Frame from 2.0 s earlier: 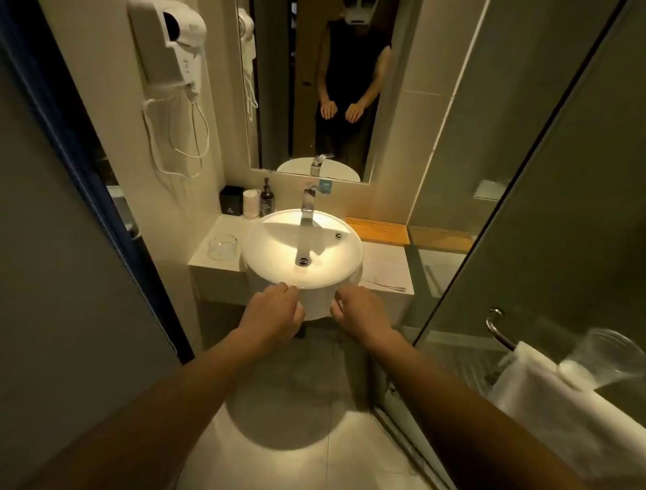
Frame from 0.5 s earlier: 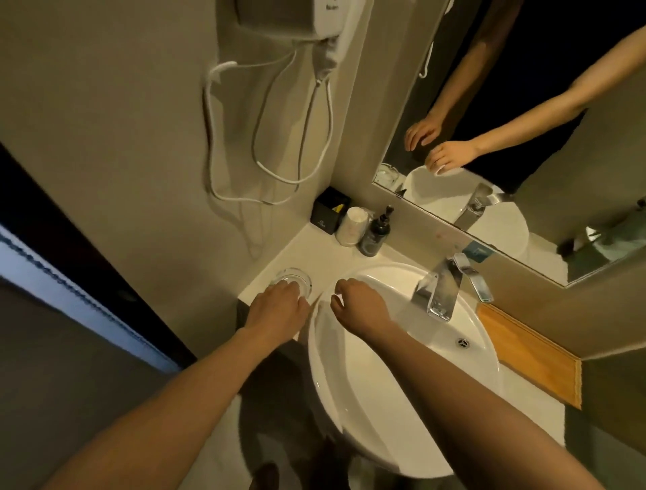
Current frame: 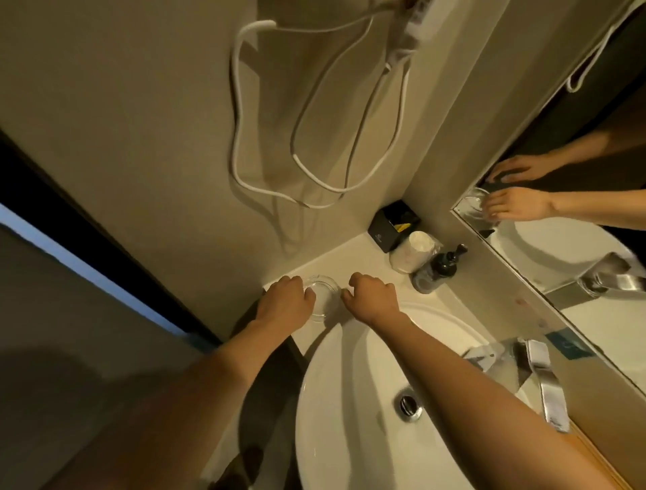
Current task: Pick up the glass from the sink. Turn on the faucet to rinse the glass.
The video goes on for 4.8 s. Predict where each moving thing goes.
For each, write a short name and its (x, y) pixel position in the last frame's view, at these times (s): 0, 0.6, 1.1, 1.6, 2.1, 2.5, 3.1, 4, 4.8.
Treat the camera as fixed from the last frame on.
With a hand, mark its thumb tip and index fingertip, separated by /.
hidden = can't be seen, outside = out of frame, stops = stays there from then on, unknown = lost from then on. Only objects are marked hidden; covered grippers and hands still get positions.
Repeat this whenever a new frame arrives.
clear shallow glass: (322, 297) (319, 297) (350, 293) (387, 391) (412, 407) (423, 406) (422, 405) (427, 414) (436, 414)
chrome faucet lever: (547, 386) (547, 386) (547, 386) (547, 386) (546, 387) (546, 376) (547, 365) stops
left hand: (308, 286)/(298, 292) (295, 295)/(292, 311) (326, 287)/(314, 303) (370, 376)/(374, 382) (393, 393)/(392, 400) (404, 392)/(404, 397) (402, 394)/(400, 397) (418, 388)/(431, 386) (429, 391)/(431, 393)
right hand: (344, 287)/(353, 286) (343, 304)/(345, 295) (381, 292)/(391, 307) (421, 406)/(421, 436) (531, 421)/(548, 424) (542, 394)/(552, 414) (469, 434)/(454, 444) (459, 418)/(447, 399) (463, 419)/(460, 401)

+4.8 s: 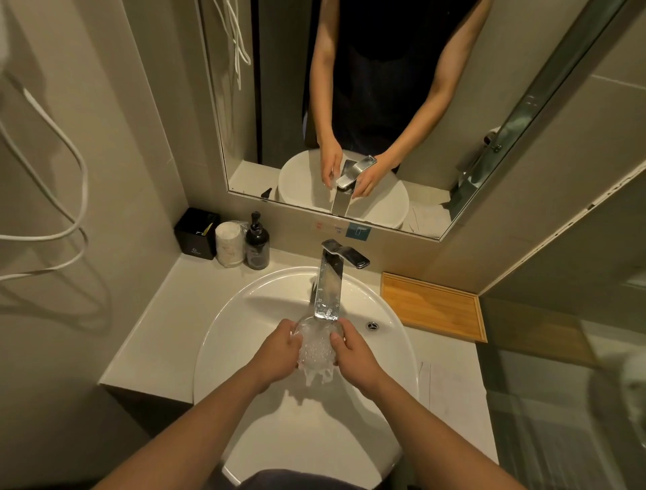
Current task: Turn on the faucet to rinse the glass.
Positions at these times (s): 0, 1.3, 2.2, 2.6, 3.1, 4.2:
left hand: (300, 333)/(303, 333) (296, 340)/(298, 337) (299, 333)/(294, 351) (295, 337)/(297, 336) (299, 335)/(296, 341) (304, 335)/(307, 327)
right hand: (331, 330)/(325, 320) (329, 339)/(322, 327) (332, 335)/(321, 324) (328, 338)/(320, 327) (327, 341)/(321, 328) (324, 345)/(324, 332)

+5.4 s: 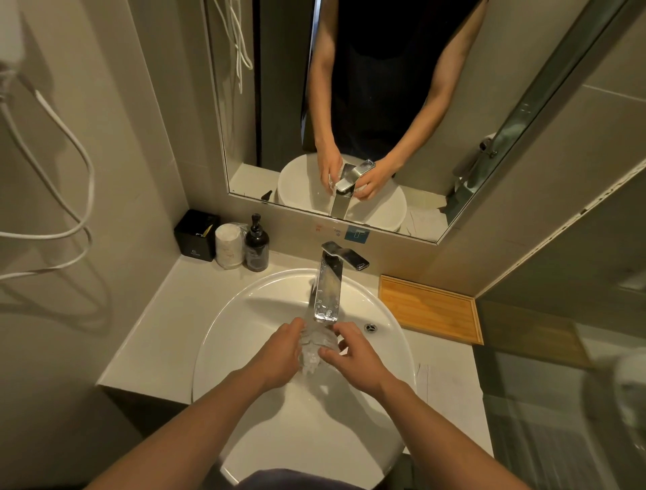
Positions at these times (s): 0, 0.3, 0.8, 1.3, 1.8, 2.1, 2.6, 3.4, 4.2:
left hand: (299, 344)/(307, 330) (305, 342)/(312, 328) (300, 343)/(311, 329) (298, 337)/(312, 325) (307, 332)/(312, 323) (309, 326)/(305, 328) (310, 326)/(309, 325) (313, 329)/(305, 327) (316, 338)/(312, 332)
right hand: (321, 349)/(319, 331) (321, 351)/(320, 335) (324, 349)/(324, 332) (334, 334)/(325, 350) (326, 338)/(319, 323) (321, 344)/(318, 326) (329, 333)/(318, 328) (324, 352)/(321, 337) (330, 341)/(327, 319)

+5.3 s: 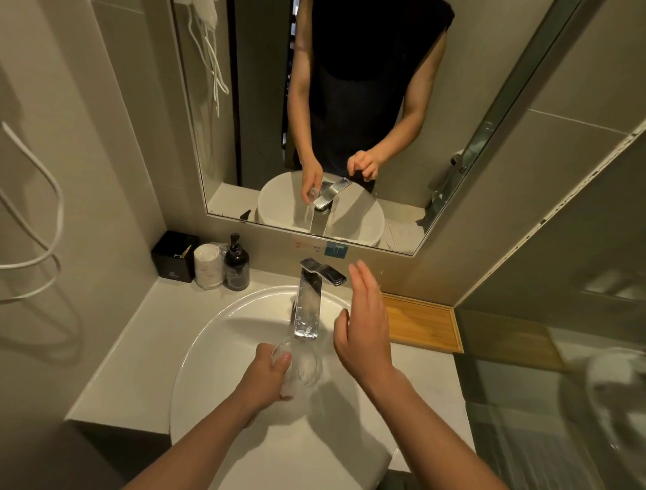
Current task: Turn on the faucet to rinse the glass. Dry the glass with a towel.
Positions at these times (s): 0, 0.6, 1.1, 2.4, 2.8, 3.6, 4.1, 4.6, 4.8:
clear shallow glass: (298, 364) (296, 371) (312, 391) (387, 379) (396, 363) (389, 354) (383, 350) (392, 371) (406, 339)
small white towel: (443, 412) (443, 412) (443, 412) (436, 419) (481, 379) (442, 350) (426, 350) (428, 349) (441, 346)
left hand: (286, 353)/(284, 356) (286, 360)/(285, 361) (304, 378)/(299, 379) (369, 379)/(367, 371) (397, 366)/(373, 357) (395, 361)/(390, 349) (391, 345)/(400, 347) (397, 327)/(409, 339) (394, 328)/(410, 333)
right hand: (350, 312)/(353, 268) (329, 364)/(334, 343) (328, 398)/(325, 389) (450, 424)/(460, 435) (469, 378)/(470, 382) (419, 344)/(430, 311) (409, 335)/(416, 307) (419, 328)/(427, 312) (437, 333)/(443, 321)

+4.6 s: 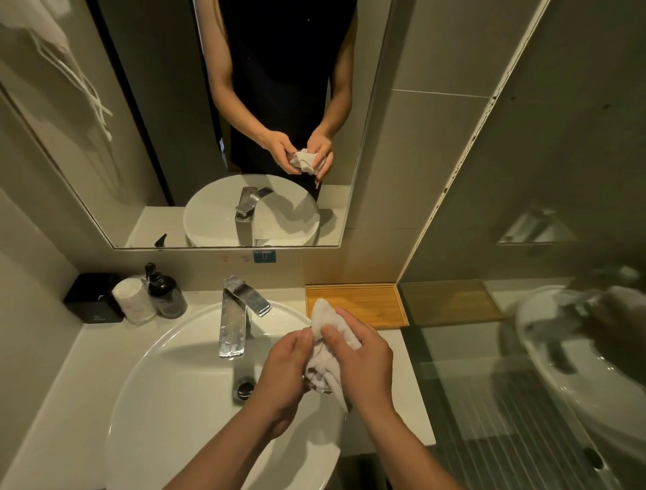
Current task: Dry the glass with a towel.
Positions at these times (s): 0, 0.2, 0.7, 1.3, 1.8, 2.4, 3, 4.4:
clear shallow glass: (311, 372) (320, 338) (330, 366) (329, 352) (326, 346) (320, 334) (325, 339) (347, 324)
small white towel: (327, 349) (337, 343) (340, 336) (343, 325) (336, 316) (340, 316) (344, 319) (364, 317)
left hand: (309, 328)/(327, 335) (305, 331)/(324, 330) (319, 312)/(343, 324) (320, 304)/(333, 314) (308, 298)/(326, 302) (321, 296)/(336, 308) (331, 296)/(346, 310) (346, 328)/(343, 314)
right hand: (330, 325)/(340, 305) (345, 326)/(353, 311) (339, 321)/(336, 295) (343, 308)/(339, 286) (338, 298)/(338, 268) (347, 298)/(341, 272) (351, 299)/(344, 277) (371, 305)/(358, 303)

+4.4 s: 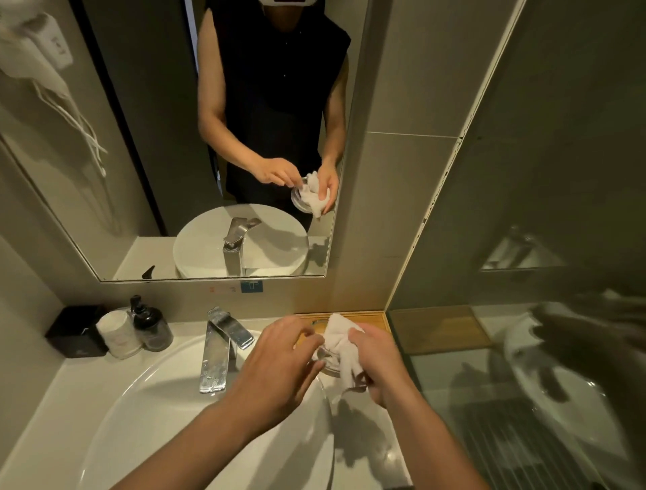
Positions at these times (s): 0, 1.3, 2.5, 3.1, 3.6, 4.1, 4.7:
clear shallow glass: (328, 356) (339, 339) (350, 328) (356, 324) (349, 331) (351, 334) (360, 331)
small white towel: (344, 349) (356, 331) (378, 325) (374, 318) (366, 313) (368, 312) (377, 320)
left hand: (324, 360)/(323, 346) (340, 318)/(320, 340) (343, 310)/(334, 334) (355, 312)/(333, 331) (353, 300)/(338, 323) (355, 303)/(358, 320) (350, 310)/(358, 324)
right hand: (353, 336)/(340, 333) (364, 322)/(346, 286) (387, 306)/(371, 283) (398, 304)/(378, 275) (379, 298)/(364, 276) (378, 297)/(363, 280) (392, 299)/(372, 278)

